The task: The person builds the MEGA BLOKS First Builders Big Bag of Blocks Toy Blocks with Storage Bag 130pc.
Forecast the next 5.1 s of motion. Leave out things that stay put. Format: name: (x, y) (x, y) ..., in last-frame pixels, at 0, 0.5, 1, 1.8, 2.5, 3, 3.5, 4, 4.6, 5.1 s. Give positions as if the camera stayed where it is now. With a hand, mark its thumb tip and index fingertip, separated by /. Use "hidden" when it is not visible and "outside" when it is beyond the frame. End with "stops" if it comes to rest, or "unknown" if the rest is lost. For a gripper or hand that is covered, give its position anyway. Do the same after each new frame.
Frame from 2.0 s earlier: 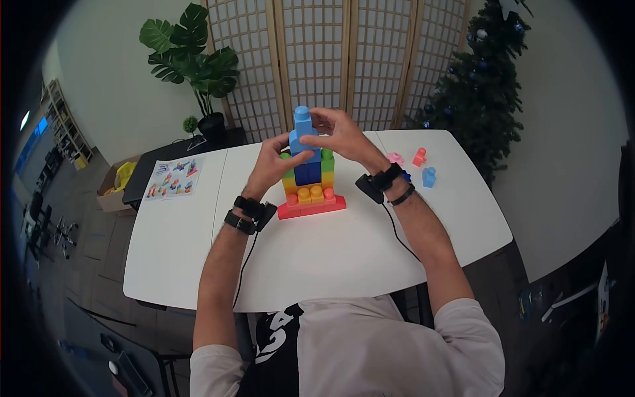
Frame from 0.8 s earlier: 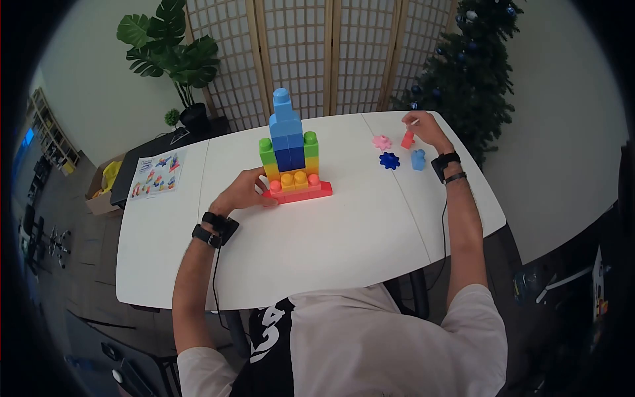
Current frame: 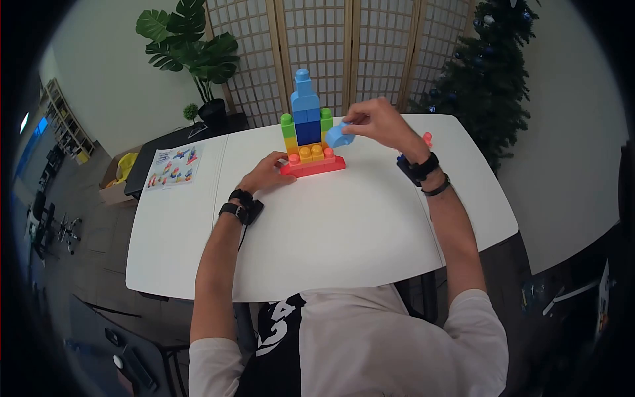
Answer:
small light blue block: (339, 136) (292, 150) (294, 152) (300, 150) stops
small coral red block: (428, 139) (428, 139) (428, 139) (424, 142) (345, 129) (318, 148) (318, 140) (317, 135) stops
dark blue gear piece: (406, 162) (406, 162) (406, 162) (406, 162) (406, 162) (406, 162) (406, 162) (386, 156) (306, 152) (304, 150)
left hand: (294, 177)/(290, 154) (294, 178)/(290, 155) (295, 178)/(290, 156) (294, 178)/(290, 156) (294, 178)/(290, 155) (294, 178)/(291, 156) (295, 179)/(287, 159) (302, 171)/(292, 150) (301, 162)/(294, 131) (301, 166)/(294, 132)
right hand: (346, 129)/(348, 121) (291, 142)/(294, 138) (294, 146)/(301, 142) (426, 133)/(423, 130) (353, 119)/(356, 113) (320, 140)/(324, 135) (385, 125)/(384, 120) (392, 155)/(390, 145) (311, 161)/(318, 151) (308, 156)/(316, 154)

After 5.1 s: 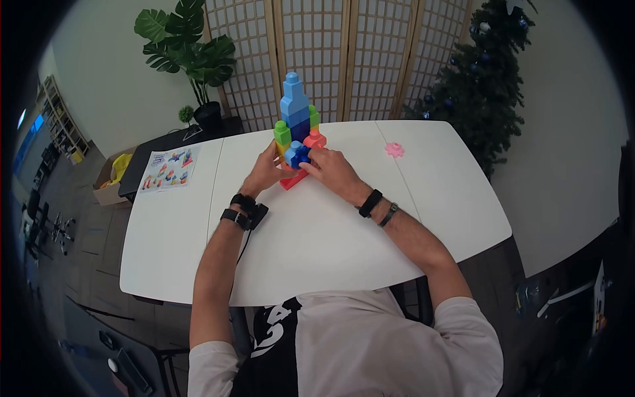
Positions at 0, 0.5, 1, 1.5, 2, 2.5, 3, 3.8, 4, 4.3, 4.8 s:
pink gear piece: (395, 150) (390, 151) (333, 150) (326, 152) (324, 151) (320, 150) (319, 158) (324, 153) stops
left hand: (297, 171)/(290, 137) (296, 171)/(290, 135) (299, 176)/(297, 145) (300, 178)/(298, 149) (300, 178)/(299, 148) (292, 174)/(292, 141) (288, 177)/(294, 147) (295, 176)/(298, 146) (296, 175)/(297, 146) (297, 177)/(298, 150) (232, 164)/(226, 128)
right hand: (305, 162)/(312, 159) (391, 146)/(393, 148) (336, 152)/(337, 144) (329, 154)/(333, 149) (324, 154)/(329, 146) (346, 136)/(347, 161) (335, 172)/(335, 163) (338, 172)/(335, 161) (338, 172)/(335, 160) (336, 171)/(333, 158) (367, 173)/(363, 163)

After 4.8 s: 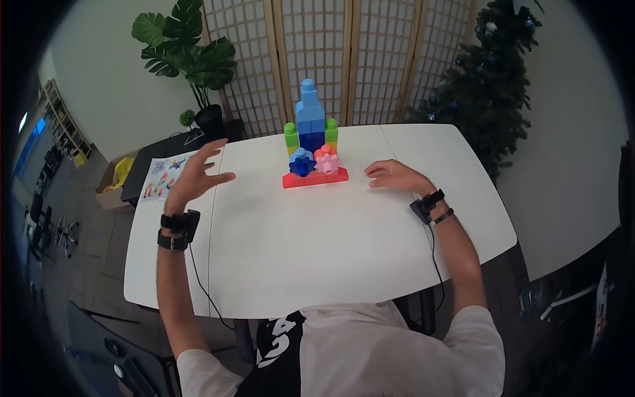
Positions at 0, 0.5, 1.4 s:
right hand: (372, 182)/(367, 171) (411, 173)/(405, 144) (558, 289)/(562, 267)

